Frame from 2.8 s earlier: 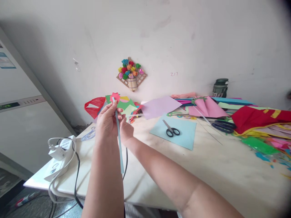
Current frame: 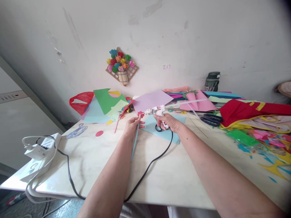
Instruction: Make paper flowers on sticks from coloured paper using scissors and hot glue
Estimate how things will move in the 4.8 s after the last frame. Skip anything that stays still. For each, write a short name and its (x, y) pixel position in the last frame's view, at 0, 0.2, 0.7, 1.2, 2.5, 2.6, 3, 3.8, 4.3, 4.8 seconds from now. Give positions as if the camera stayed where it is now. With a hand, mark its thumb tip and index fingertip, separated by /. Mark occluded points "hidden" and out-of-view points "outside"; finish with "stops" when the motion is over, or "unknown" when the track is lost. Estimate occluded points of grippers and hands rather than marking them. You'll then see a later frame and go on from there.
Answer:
left hand: (142, 118)/(142, 119) (142, 118)/(141, 119) (142, 118)/(142, 119) (140, 118)/(140, 118) (140, 118)/(140, 119) (140, 118)/(140, 119) (140, 118)/(140, 118) (140, 119)/(140, 119) (140, 118)/(140, 119) (134, 115)/(134, 116)
right hand: (155, 116)/(158, 121) (154, 116)/(158, 121) (154, 116)/(158, 121) (154, 115)/(155, 121) (151, 117)/(156, 124) (151, 117)/(156, 124) (151, 118)/(156, 124) (151, 117)/(157, 123) (151, 119)/(155, 124) (152, 115)/(155, 115)

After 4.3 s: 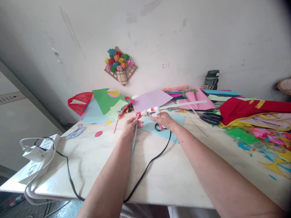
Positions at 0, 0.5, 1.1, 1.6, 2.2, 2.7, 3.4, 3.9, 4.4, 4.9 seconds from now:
red paper flower on a light blue stick: (135, 132) (136, 129) (142, 133) (144, 136) (149, 137) (139, 131) (136, 132) stops
white hot glue gun: (154, 111) (155, 110) (145, 104) (144, 103) (147, 103) (156, 107) (156, 110) stops
left hand: (139, 118)/(139, 118) (133, 114)/(133, 116) (140, 114)/(140, 115) (144, 119)/(144, 118) (147, 117)/(147, 117) (141, 115)/(141, 116) (140, 118)/(139, 118) stops
right hand: (150, 119)/(155, 123) (151, 115)/(155, 114) (150, 112)/(148, 103) (150, 112)/(149, 103) (151, 112)/(152, 103) (152, 113)/(154, 113) (154, 115)/(155, 119) (153, 116)/(156, 121) (153, 116)/(157, 121) (153, 117)/(159, 122)

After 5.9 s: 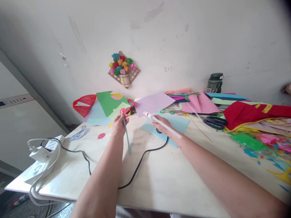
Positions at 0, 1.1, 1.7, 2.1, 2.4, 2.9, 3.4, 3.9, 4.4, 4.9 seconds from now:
red paper flower on a light blue stick: (126, 129) (150, 126) (151, 130) stops
white hot glue gun: (151, 117) (131, 124) stops
left hand: (124, 113)/(124, 114) (154, 112)/(153, 114) (157, 117)/(157, 120) stops
right hand: (151, 123)/(151, 118) (161, 108)/(156, 112) (159, 114)/(158, 116) (159, 114)/(158, 117) stops

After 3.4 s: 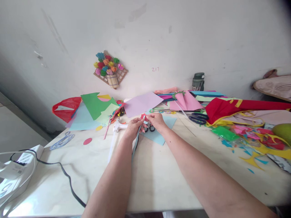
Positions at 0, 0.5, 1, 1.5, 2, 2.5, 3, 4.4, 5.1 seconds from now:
left hand: (145, 119)/(145, 122) (145, 119)/(144, 122) (145, 119)/(144, 121) (145, 118)/(144, 122) (146, 119)/(145, 123) (147, 121)/(145, 124) (146, 121)/(142, 125) (145, 119)/(143, 124) (141, 115)/(140, 117)

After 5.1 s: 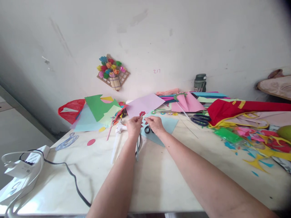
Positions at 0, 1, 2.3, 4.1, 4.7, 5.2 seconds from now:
red paper flower on a light blue stick: (139, 133) (148, 128) (146, 135) (139, 136) stops
right hand: (145, 118)/(144, 123) (150, 115)/(149, 117) (150, 117)/(150, 118) (154, 114)/(152, 117) (146, 122)/(143, 116) (147, 120)/(143, 117)

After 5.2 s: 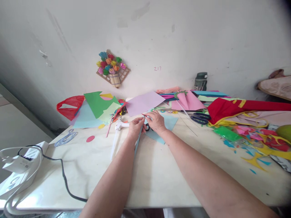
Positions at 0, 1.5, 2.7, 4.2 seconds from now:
right hand: (147, 117)/(143, 115) (147, 117)/(145, 113) (156, 107)/(154, 111) (151, 111)/(150, 110)

